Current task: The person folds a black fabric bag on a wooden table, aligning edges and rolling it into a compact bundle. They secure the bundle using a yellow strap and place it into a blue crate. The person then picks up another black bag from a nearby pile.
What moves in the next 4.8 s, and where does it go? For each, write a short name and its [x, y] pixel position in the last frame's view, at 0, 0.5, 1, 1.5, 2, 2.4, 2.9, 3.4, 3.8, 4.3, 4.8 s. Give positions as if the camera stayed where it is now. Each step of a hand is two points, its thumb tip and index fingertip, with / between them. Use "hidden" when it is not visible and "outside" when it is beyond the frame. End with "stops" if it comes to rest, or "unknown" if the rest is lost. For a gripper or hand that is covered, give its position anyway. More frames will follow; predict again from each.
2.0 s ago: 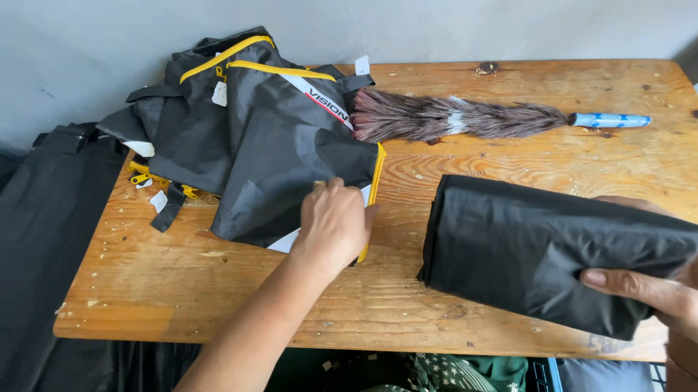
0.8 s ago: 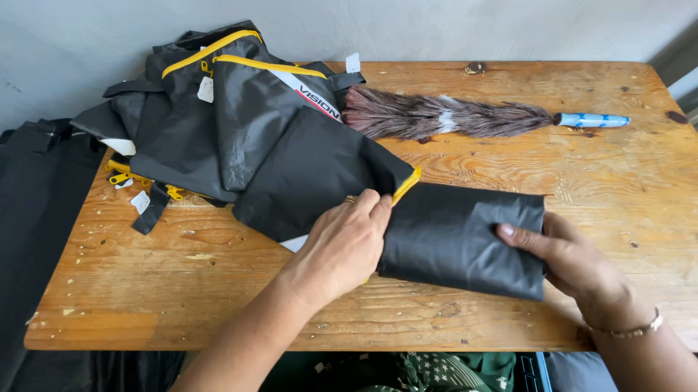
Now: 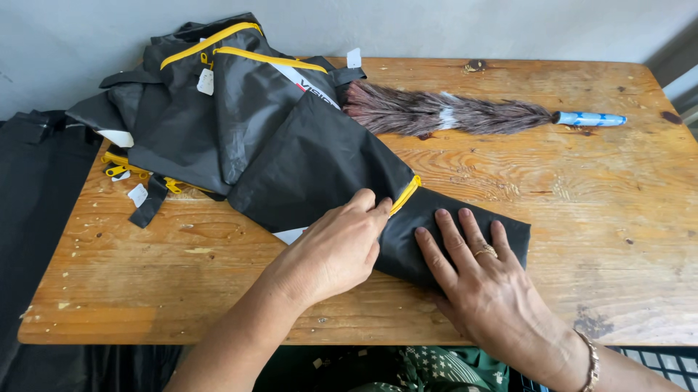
folded black fabric bundle: [442, 242] [446, 242] [434, 232] [435, 230] [456, 219] [456, 197] [481, 201] [487, 244] [476, 251] [475, 240] [484, 235]
black VISION pouch with yellow zipper: [318, 174] [329, 164] [326, 159] [331, 158] [374, 130] [376, 114] [366, 124] [391, 147] [401, 145] [389, 157] [390, 151]
left hand: [371, 234]/[389, 201] [400, 253]/[413, 246] [355, 240]/[303, 215] [371, 203]/[362, 202] [438, 203]/[407, 171] [412, 150]/[404, 164] [410, 173]/[407, 167] [439, 178]/[424, 162] [401, 207]/[388, 174] [400, 226]/[392, 206] [389, 213]/[404, 183]
right hand: [438, 303]/[420, 234] [427, 284]/[427, 230] [429, 288]/[436, 240] [434, 289]/[439, 240] [441, 279]/[461, 209] [466, 257]/[485, 180] [485, 255]/[520, 177] [517, 306]/[541, 257] [487, 303]/[471, 256] [479, 292]/[467, 241] [466, 294]/[462, 232]

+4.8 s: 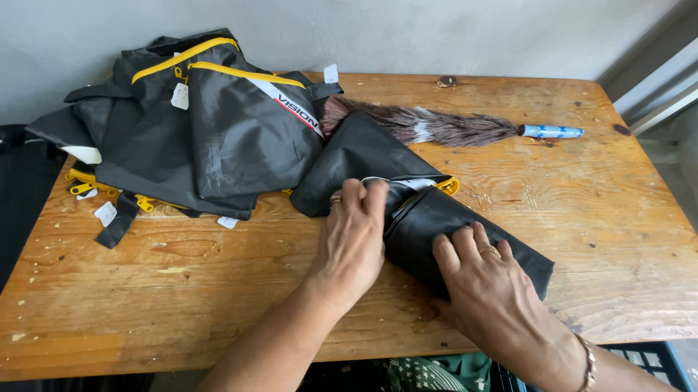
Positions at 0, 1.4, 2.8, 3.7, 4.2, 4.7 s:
folded black fabric bundle: [458, 245] [452, 264] [452, 283] [456, 279] [450, 275] [452, 284]
black VISION pouch with yellow zipper: [365, 166] [353, 176] [359, 180] [363, 182] [368, 183] [362, 190]
left hand: [367, 227]/[380, 197] [375, 227]/[367, 221] [358, 235]/[379, 235] [383, 245]/[394, 244] [362, 265]/[372, 262] [375, 278]/[378, 271]
right hand: [443, 303]/[437, 242] [448, 244]/[434, 199] [433, 275]/[437, 238] [436, 224]/[427, 203] [444, 216]/[440, 208] [405, 262]/[434, 215]

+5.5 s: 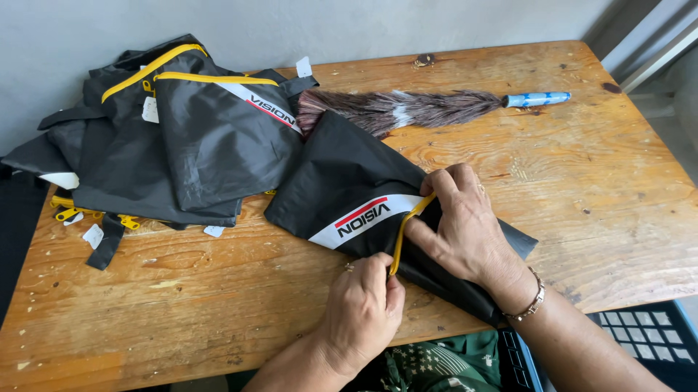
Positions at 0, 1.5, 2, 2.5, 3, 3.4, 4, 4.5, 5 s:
folded black fabric bundle: [447, 267] [446, 252] [445, 254] [459, 250] [454, 252] [455, 255] [466, 266] stops
black VISION pouch with yellow zipper: [349, 187] [367, 164] [363, 162] [380, 145] [376, 149] [379, 152] [369, 172] stops
left hand: [389, 277]/[391, 261] [392, 226]/[388, 231] [418, 239]/[408, 217] [389, 215]/[398, 209] [401, 216]/[401, 206] [386, 227]/[382, 215] [393, 246]/[396, 229] [395, 257]/[414, 264] [398, 256]/[408, 252]
right hand: [413, 224]/[424, 195] [435, 184]/[441, 171] [444, 183]/[442, 171] [475, 173]/[461, 167] [467, 177]/[457, 171] [470, 179]/[460, 174] [437, 212]/[441, 179] [437, 206]/[441, 193] [441, 202]/[444, 188]

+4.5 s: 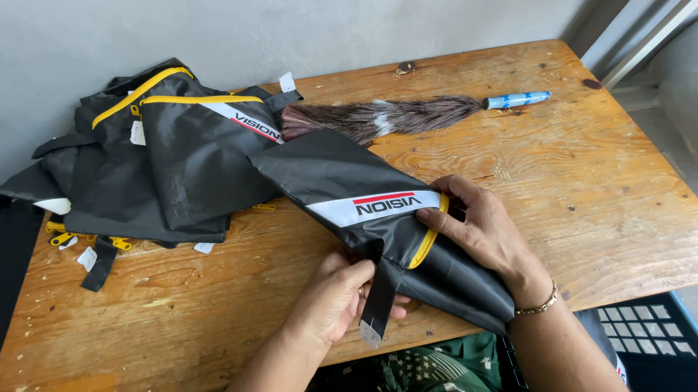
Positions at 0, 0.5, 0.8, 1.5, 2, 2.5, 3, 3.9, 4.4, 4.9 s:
folded black fabric bundle: [449, 274] [449, 273] [451, 273] [464, 280] [440, 265] [363, 215] [372, 230] [388, 256] [388, 248] [385, 250]
black VISION pouch with yellow zipper: [351, 194] [352, 189] [354, 190] [361, 209] [343, 134] [385, 106] [379, 161] [379, 182] [369, 182] [368, 183]
left hand: [382, 266]/[402, 272] [383, 265]/[393, 261] [383, 265]/[383, 267] [413, 298]/[414, 288] [450, 242]/[425, 195] [356, 209]/[357, 170] [351, 249]/[329, 157] [372, 174]/[343, 157] [399, 263]/[382, 161] [371, 247]/[367, 174]
right hand: [421, 214]/[425, 201] [424, 210]/[428, 195] [425, 209]/[430, 196] [438, 197]/[434, 190] [450, 174]/[445, 159] [393, 212]/[400, 136] [397, 232]/[404, 153] [396, 181]/[420, 203] [398, 237]/[385, 161] [397, 236]/[372, 191]

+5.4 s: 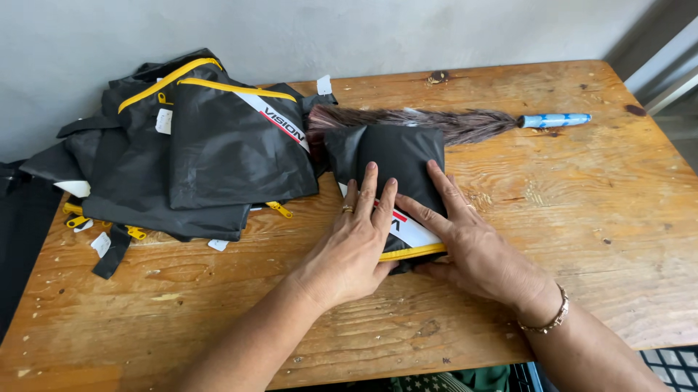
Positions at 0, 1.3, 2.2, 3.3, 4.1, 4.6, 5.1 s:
black VISION pouch with yellow zipper: [390, 194] [400, 189] [399, 182] [389, 188] [390, 184] stops
left hand: [394, 264]/[391, 184] [385, 251]/[399, 188] [356, 242]/[363, 214] [414, 223]/[424, 192] [408, 245]/[413, 212] [410, 247]/[415, 258] [405, 245]/[410, 253]
right hand: [425, 272]/[397, 196] [434, 246]/[412, 204] [457, 237]/[417, 190] [462, 234]/[421, 202] [443, 254]/[415, 197] [431, 245]/[417, 204] [422, 239]/[416, 197]

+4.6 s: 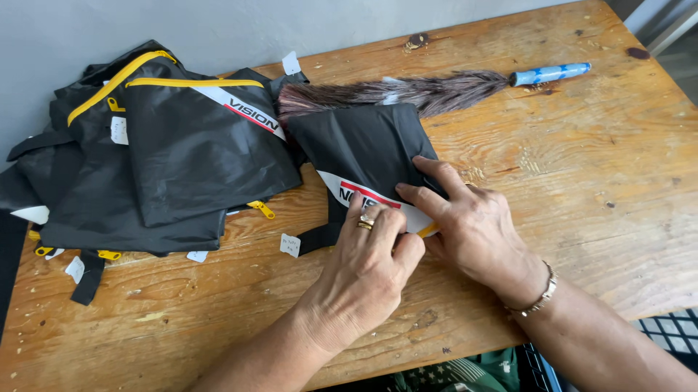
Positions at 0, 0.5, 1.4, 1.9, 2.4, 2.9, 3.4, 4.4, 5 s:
folded black fabric bundle: hidden hidden hidden hidden hidden hidden [367, 182] [343, 190] [358, 194]
black VISION pouch with yellow zipper: [369, 169] [364, 167] [363, 167] [367, 149] [383, 160] [435, 229] [357, 247] [348, 212] [366, 212]
left hand: [394, 240]/[400, 251] [391, 236]/[397, 244] [369, 221]/[404, 171] [373, 214]/[371, 166] [444, 268]/[390, 173] [447, 260]/[430, 121] [378, 252]/[325, 148] [358, 259]/[306, 162] [341, 278]/[337, 264]
right hand: [420, 230]/[401, 188] [410, 226]/[399, 181] [425, 226]/[427, 158] [427, 213]/[427, 150] [448, 162]/[444, 153] [421, 151]/[396, 146] [407, 275]/[408, 221] [371, 251]/[359, 237] [377, 268]/[389, 263]

